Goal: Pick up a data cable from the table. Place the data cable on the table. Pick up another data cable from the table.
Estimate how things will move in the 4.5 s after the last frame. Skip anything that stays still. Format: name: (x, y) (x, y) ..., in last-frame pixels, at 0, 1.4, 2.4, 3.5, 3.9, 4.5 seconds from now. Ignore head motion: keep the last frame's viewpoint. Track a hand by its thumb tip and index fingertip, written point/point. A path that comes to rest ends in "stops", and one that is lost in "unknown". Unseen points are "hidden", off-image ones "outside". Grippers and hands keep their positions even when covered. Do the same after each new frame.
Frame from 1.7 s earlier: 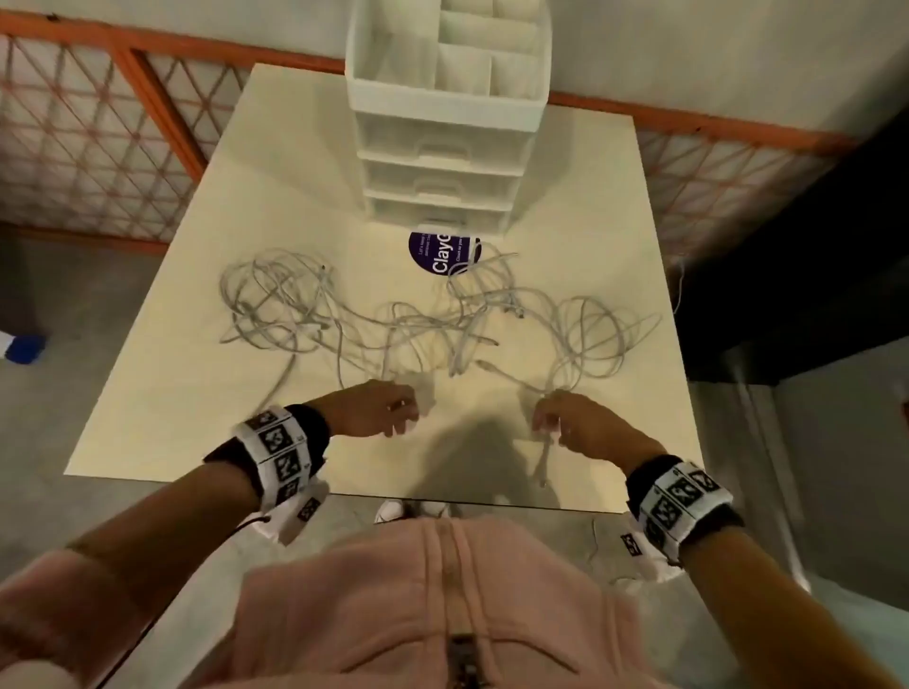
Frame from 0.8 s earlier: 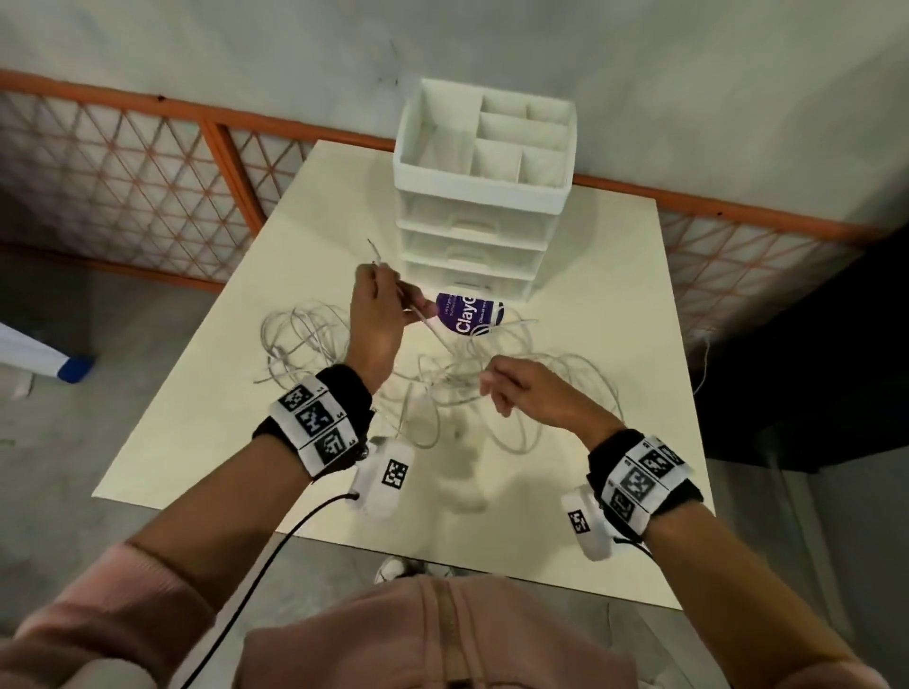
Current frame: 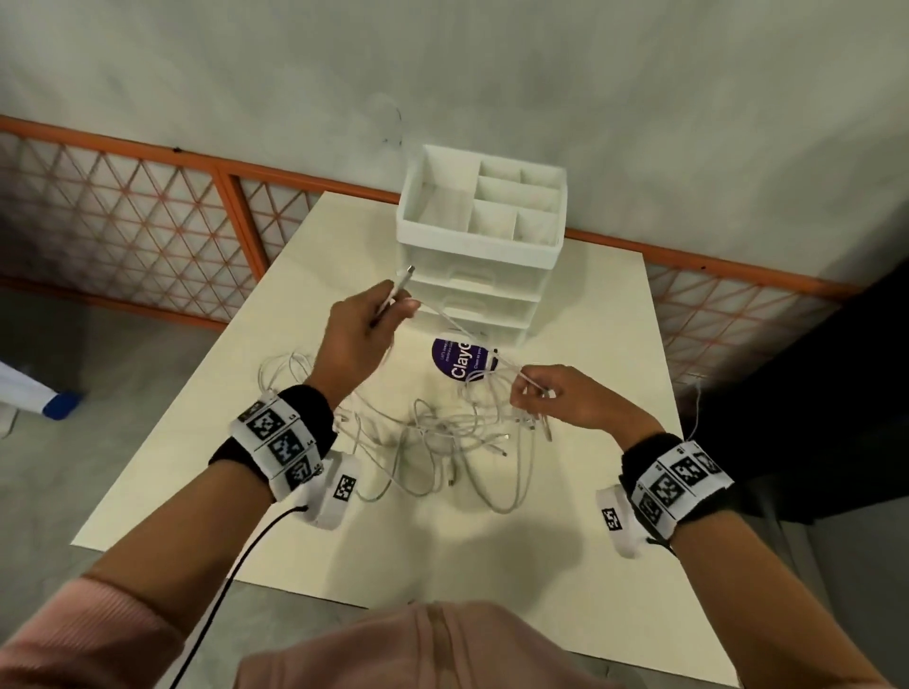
bunch of white data cables: (452, 423) (434, 440) (381, 462) (353, 423) (371, 422) (388, 451)
left hand: (412, 300)/(404, 318) (371, 332)/(350, 356) (304, 416)/(311, 452) (301, 377)/(315, 404) (325, 304)/(353, 307) (255, 259)/(277, 288)
right hand: (512, 403)/(516, 406) (573, 338)/(587, 382) (444, 447)/(459, 452) (361, 364)/(359, 347) (318, 265)/(339, 267) (352, 407)/(354, 415)

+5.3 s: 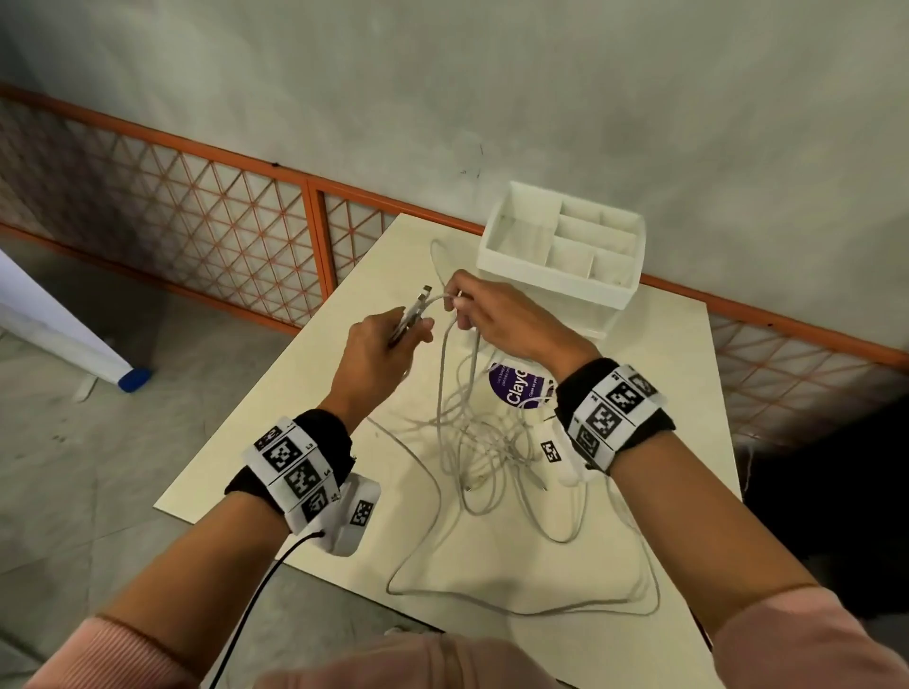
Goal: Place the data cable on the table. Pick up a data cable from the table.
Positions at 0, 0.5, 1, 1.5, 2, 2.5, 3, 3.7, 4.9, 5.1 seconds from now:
bunch of white data cables: (476, 443) (482, 436) (503, 433) (527, 431) (496, 445) (514, 424) (510, 419) (510, 420) (524, 411) (533, 403)
left hand: (429, 317)/(422, 341) (423, 326)/(417, 353) (403, 321)/(398, 346) (385, 298)/(387, 320) (410, 293)/(412, 314) (357, 298)/(364, 318) (405, 300)/(415, 311) (326, 317)/(311, 315) (389, 322)/(393, 337) (382, 340)/(392, 346)
right hand: (453, 302)/(449, 311) (488, 359)/(468, 338) (553, 358)/(544, 353) (620, 418)/(620, 419) (474, 379)/(477, 388) (524, 351)/(520, 352) (536, 377)/(519, 352) (534, 382)/(530, 380) (556, 306)/(547, 310) (559, 271)/(555, 273)

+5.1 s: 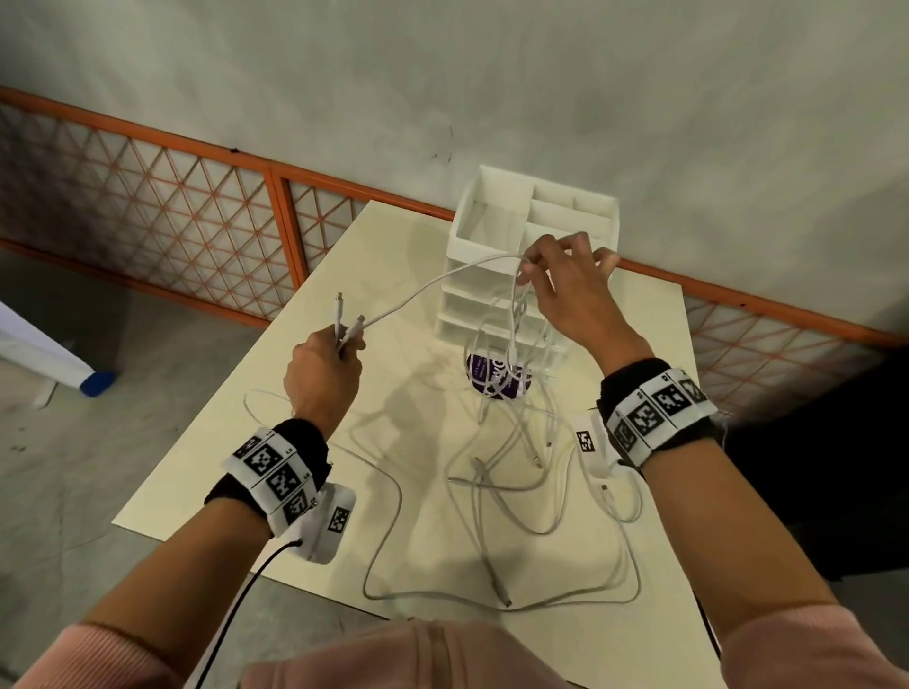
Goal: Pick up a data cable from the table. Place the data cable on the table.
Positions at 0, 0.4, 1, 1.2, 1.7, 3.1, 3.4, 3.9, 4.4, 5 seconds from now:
bunch of white data cables: (508, 398) (485, 410) (468, 416) (462, 416) (478, 408) (461, 414) (484, 436) (497, 485) (484, 479) (479, 460)
left hand: (349, 338)/(360, 343) (442, 326)/(435, 295) (430, 340)/(413, 357) (423, 318)/(413, 336) (377, 314)/(356, 335) (402, 343)/(381, 363) (428, 422)/(410, 437) (454, 543)/(444, 563) (453, 496)/(432, 527) (475, 454)/(466, 439)
right hand: (531, 260)/(527, 262) (466, 330)/(469, 332) (461, 371)/(465, 360) (466, 377)/(463, 373) (481, 326)/(484, 332) (477, 317)/(474, 349) (562, 421)/(553, 412) (613, 577)/(612, 577) (478, 548)/(502, 548) (474, 440)/(473, 432)

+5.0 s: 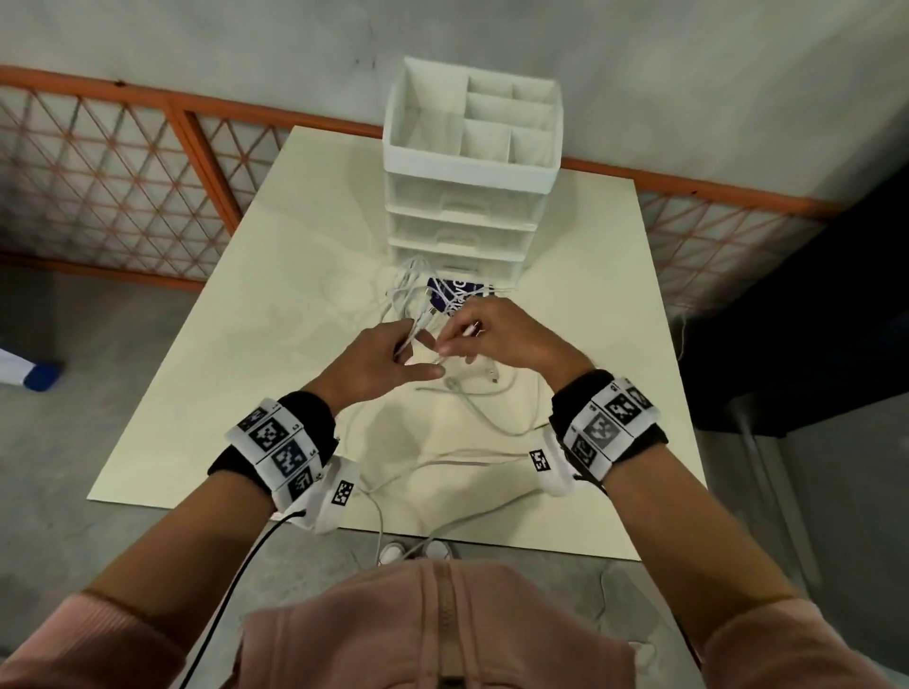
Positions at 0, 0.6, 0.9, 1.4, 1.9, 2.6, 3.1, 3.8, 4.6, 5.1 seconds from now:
bunch of white data cables: (447, 372) (421, 344) (437, 342) (434, 343) (446, 356) (460, 354) (462, 363) (472, 386) (439, 380) (444, 390)
left hand: (443, 366)/(432, 355) (337, 236)/(347, 280) (278, 236)/(291, 282) (382, 260)/(381, 249) (269, 246)/(279, 264) (351, 261)/(339, 263) (267, 221)/(285, 235) (388, 447)/(348, 439) (386, 380)/(382, 404) (323, 289)/(339, 323)
right hand: (440, 353)/(438, 346) (430, 347)/(439, 360) (490, 262)/(491, 279) (387, 248)/(390, 272) (482, 287)/(484, 310) (421, 219)/(426, 223) (485, 314)/(494, 333) (585, 407)/(579, 412) (462, 372)/(456, 371) (432, 350)/(456, 376)

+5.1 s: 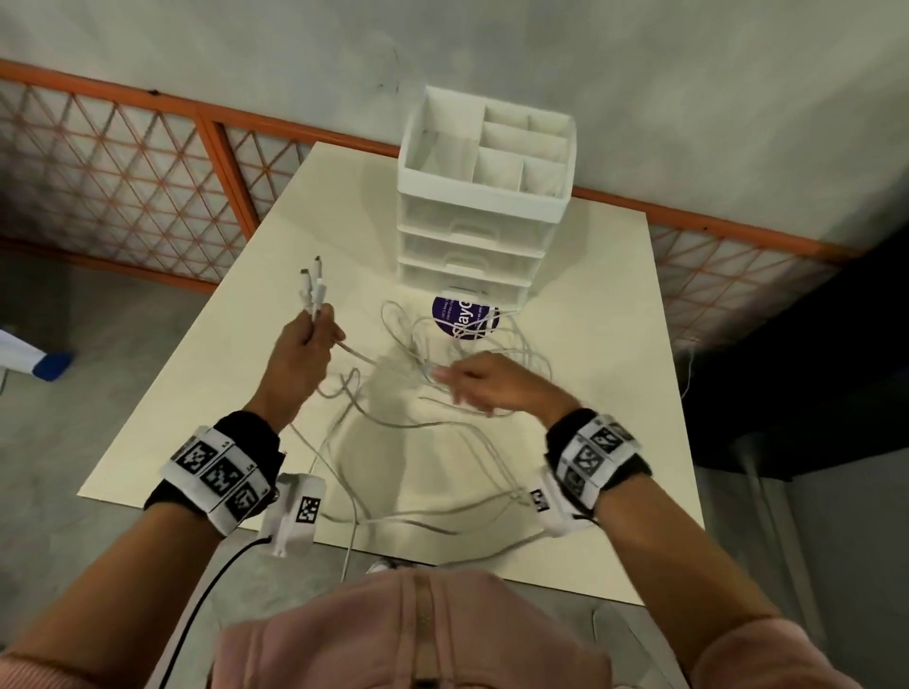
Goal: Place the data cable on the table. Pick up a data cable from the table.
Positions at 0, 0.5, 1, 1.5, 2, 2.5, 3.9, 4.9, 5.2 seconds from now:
bunch of white data cables: (440, 412) (461, 413) (453, 412) (472, 422) (473, 421) (476, 432) (415, 422) (447, 434) (455, 437)
left hand: (327, 303)/(340, 338) (352, 304)/(353, 336) (382, 326)/(369, 351) (372, 351)/(361, 376) (344, 351)/(336, 374) (361, 437)/(344, 435) (339, 290)/(351, 301) (398, 288)/(401, 303) (354, 283)/(363, 287)
right hand: (431, 371)/(454, 398) (528, 326)/(538, 356) (505, 350)/(530, 356) (583, 210)/(572, 215) (595, 188)/(594, 222) (554, 439)/(558, 443) (407, 363)/(412, 363) (459, 297)/(466, 297) (539, 272)/(539, 282)

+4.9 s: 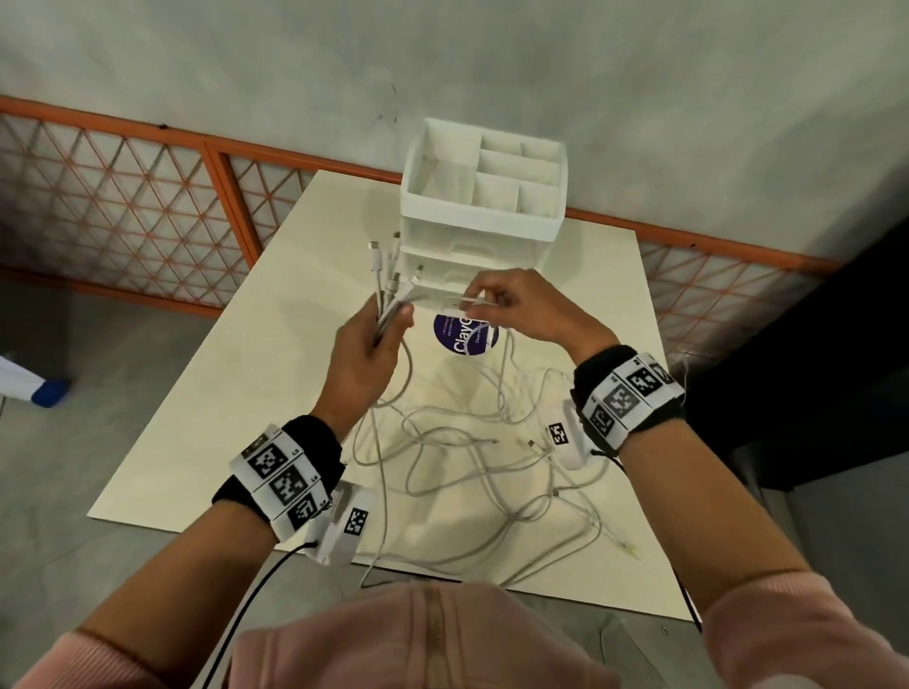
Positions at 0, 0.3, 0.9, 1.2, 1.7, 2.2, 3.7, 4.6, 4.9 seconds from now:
bunch of white data cables: (454, 443) (462, 447) (472, 448) (469, 447) (469, 447) (474, 445) (466, 446) (445, 424) (441, 421)
left hand: (406, 304)/(408, 319) (364, 301)/(372, 304) (355, 334)/(361, 343) (316, 331)/(323, 335) (315, 314)/(308, 324) (407, 313)/(410, 328) (435, 427)/(439, 413) (428, 292)/(442, 302) (433, 289)/(446, 302)
right hand: (463, 312)/(469, 312) (536, 287)/(537, 297) (506, 262)/(506, 261) (516, 297)/(535, 293) (522, 287)/(521, 291) (490, 335)/(496, 337) (518, 371)/(510, 360) (449, 281)/(441, 277) (434, 284)/(432, 286)

